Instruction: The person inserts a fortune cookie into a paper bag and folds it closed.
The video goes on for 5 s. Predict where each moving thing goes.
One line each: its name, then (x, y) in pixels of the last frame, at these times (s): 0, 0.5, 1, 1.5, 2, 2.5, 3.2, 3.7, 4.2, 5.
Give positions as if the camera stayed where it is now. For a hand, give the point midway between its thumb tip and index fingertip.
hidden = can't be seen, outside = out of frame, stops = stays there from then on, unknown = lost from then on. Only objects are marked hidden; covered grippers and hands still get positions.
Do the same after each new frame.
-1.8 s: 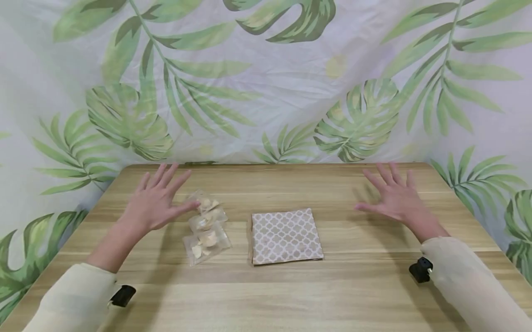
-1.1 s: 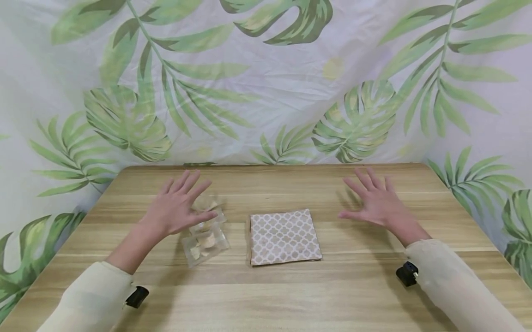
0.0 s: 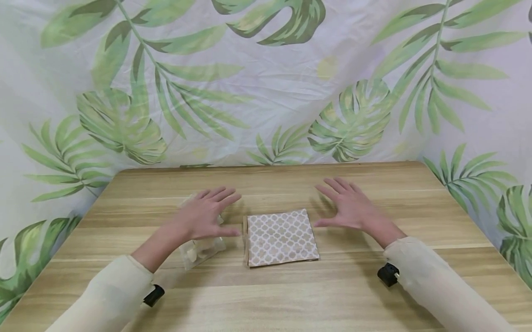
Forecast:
patterned paper bag: (282, 238) (282, 238) (282, 238) (285, 234) (288, 232) (290, 229) stops
left hand: (231, 212) (239, 225) (240, 232) (242, 228) (246, 225) (246, 225) (247, 225) (247, 227) (251, 219) (252, 217)
right hand: (305, 203) (290, 215) (279, 230) (282, 230) (285, 227) stops

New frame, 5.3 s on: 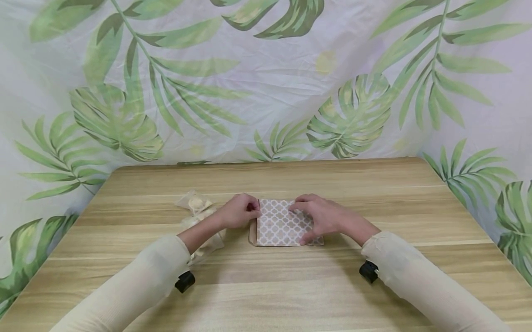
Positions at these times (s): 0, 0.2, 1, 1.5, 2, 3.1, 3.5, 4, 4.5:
left hand: (249, 214) (249, 212) (251, 211) (252, 210) (252, 214) (252, 202) (253, 201) (253, 199) (248, 214)
right hand: (284, 225) (284, 223) (277, 218) stops

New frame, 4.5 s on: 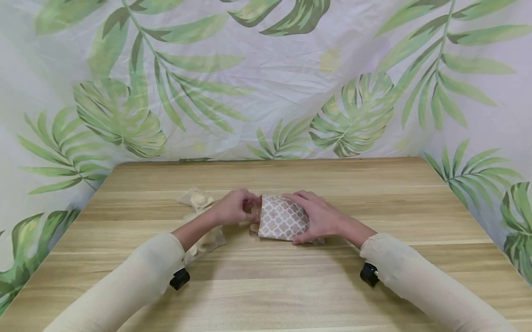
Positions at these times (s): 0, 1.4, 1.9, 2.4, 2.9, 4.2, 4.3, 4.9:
left hand: (250, 212) (249, 215) (249, 216) (245, 211) (228, 206) (194, 197) stops

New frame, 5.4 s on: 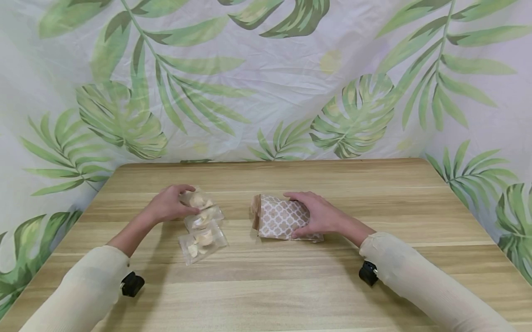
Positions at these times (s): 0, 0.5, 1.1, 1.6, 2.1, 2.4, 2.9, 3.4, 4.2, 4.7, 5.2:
fortune cookie in clear wrapper: (197, 200) (195, 197) (198, 195) (211, 194) (222, 197) (229, 200) (236, 202) (239, 203) stops
left hand: (190, 200) (188, 196) (190, 195) (203, 194) (211, 198) (216, 200) (223, 201) (225, 203) (228, 203) stops

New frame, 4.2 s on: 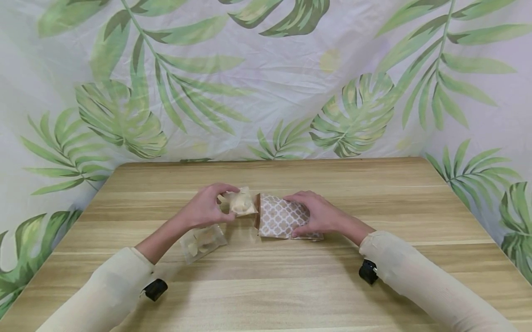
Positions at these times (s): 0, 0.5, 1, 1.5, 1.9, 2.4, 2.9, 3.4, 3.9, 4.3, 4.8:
fortune cookie in clear wrapper: (241, 203) (242, 203) (242, 204) (243, 211) (243, 215) (245, 217) (249, 217) (251, 217) stops
left hand: (228, 202) (230, 203) (230, 204) (229, 209) (229, 212) (232, 213) (236, 212) (242, 214) stops

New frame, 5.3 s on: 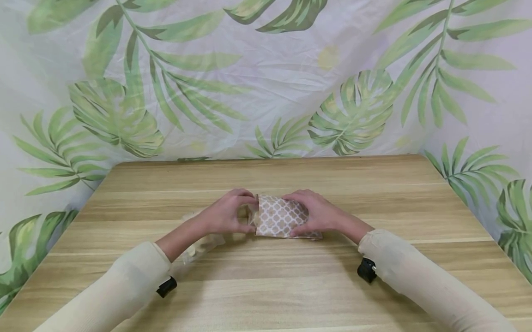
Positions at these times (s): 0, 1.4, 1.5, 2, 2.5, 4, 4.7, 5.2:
fortune cookie in clear wrapper: (200, 243) (200, 243) (200, 243) (200, 243) (200, 243) (200, 243) (209, 234) (218, 225)
left hand: (247, 217) (250, 214) (250, 214) (249, 213) (245, 211) (207, 215) (211, 209) (208, 202)

